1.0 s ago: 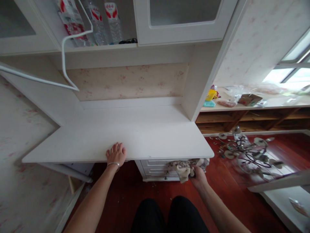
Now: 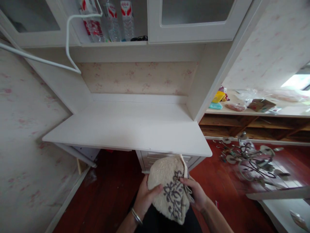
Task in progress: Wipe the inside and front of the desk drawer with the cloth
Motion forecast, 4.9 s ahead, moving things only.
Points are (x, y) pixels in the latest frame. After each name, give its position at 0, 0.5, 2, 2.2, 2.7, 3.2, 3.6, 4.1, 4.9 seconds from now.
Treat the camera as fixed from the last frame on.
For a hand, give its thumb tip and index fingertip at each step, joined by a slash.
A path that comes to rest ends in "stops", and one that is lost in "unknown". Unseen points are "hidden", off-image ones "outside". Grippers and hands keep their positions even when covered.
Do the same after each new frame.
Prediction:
cream patterned cloth: (170, 186) (167, 183) (163, 165) (158, 166) (142, 168) (157, 165) (166, 150) (151, 98) (148, 127)
left hand: (161, 186)/(158, 175) (158, 181)/(152, 170) (133, 172)/(135, 164) (125, 158)/(127, 150) (154, 147)/(161, 143) (159, 150)/(152, 150) (137, 144)/(136, 144) (127, 87)/(126, 85) (134, 119)/(135, 115)
right hand: (180, 182)/(176, 176) (178, 172)/(170, 173) (189, 150)/(187, 149) (195, 164)/(189, 157) (180, 176)/(177, 145) (171, 151)/(166, 148) (182, 129)/(178, 132) (178, 89)/(175, 88) (163, 118)/(164, 119)

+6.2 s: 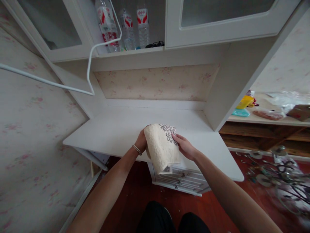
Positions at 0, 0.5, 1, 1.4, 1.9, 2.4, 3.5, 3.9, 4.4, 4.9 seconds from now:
cream patterned cloth: (161, 146) (160, 139) stops
white-fronted wooden desk drawer: (183, 173) (183, 173) (183, 173) (183, 173) (183, 173) (183, 173) (183, 173) (183, 173) (183, 174) (188, 185)
left hand: (154, 133)/(156, 129) (145, 128)/(145, 127) (158, 141)/(158, 137) (139, 146)/(134, 142) stops
right hand: (173, 135)/(169, 135) (173, 132)/(175, 130) (188, 150)/(185, 144) (220, 158)/(222, 153) (222, 159)/(222, 154) (222, 159)/(223, 154) (222, 159)/(222, 155) (201, 183)/(196, 179) (182, 177)/(180, 175) (187, 202)/(183, 206)

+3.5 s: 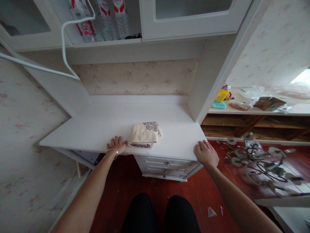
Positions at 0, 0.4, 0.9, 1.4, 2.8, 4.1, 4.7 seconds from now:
cream patterned cloth: (145, 135) (145, 135) (145, 135) (145, 135) hidden (160, 177) (162, 178)
white-fronted wooden desk drawer: (167, 162) (167, 162) (167, 162) (170, 171) (172, 200) (171, 200) (171, 202)
right hand: (198, 145)/(199, 142) (180, 168)/(177, 165) (166, 166)/(164, 164) (169, 186)/(166, 190) outside outside (171, 169)/(171, 170)

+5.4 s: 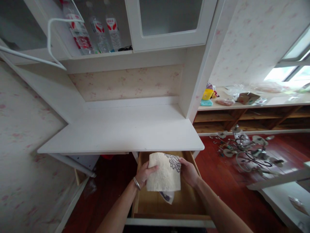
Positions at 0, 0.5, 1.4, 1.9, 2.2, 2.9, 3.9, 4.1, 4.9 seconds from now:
cream patterned cloth: (164, 173) (161, 174) (161, 174) (157, 165) (158, 165) (178, 167) (177, 164) (178, 166) (170, 195)
left hand: (158, 167)/(159, 163) (157, 167)/(155, 166) (157, 174)/(157, 161) (158, 165)/(152, 156) (161, 164)/(157, 156) (187, 178)/(182, 158) (180, 166)/(184, 160) (183, 177)/(186, 168) (172, 209)/(173, 202)
right hand: (179, 161)/(178, 162) (170, 163)/(171, 166) (174, 175)/(174, 172) (199, 200)/(197, 200) (198, 198)/(198, 202) (199, 196)/(198, 201) (199, 194)/(199, 201) (199, 194)/(199, 201) (198, 201)/(199, 208)

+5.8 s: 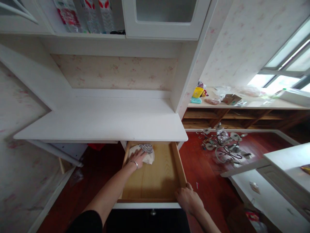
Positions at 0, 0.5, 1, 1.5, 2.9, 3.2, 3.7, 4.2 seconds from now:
cream patterned cloth: (143, 154) (156, 153) (164, 169) (147, 179) (163, 154) (165, 176) (146, 183) (142, 162)
left hand: (140, 163)/(146, 153) (156, 162)/(161, 152) (166, 180)/(169, 173) (141, 194)/(151, 181) (166, 165)/(170, 156) (166, 188)/(168, 184) (142, 195)/(149, 191) (141, 173)/(147, 163)
right hand: (179, 194)/(177, 200) (178, 191)/(178, 199) (177, 192)/(178, 198) (179, 192)/(177, 198) (176, 187)/(176, 194) (176, 188)/(176, 194) (178, 192)/(177, 196) (177, 189)/(176, 193)

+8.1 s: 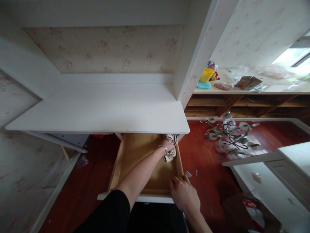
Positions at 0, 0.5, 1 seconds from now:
cream patterned cloth: (170, 146) (171, 148) (171, 168)
left hand: (173, 147)/(172, 144) (180, 150)/(175, 143) (177, 177)/(176, 174)
right hand: (171, 179)/(172, 186) (171, 179)/(173, 186) (182, 179)/(179, 177)

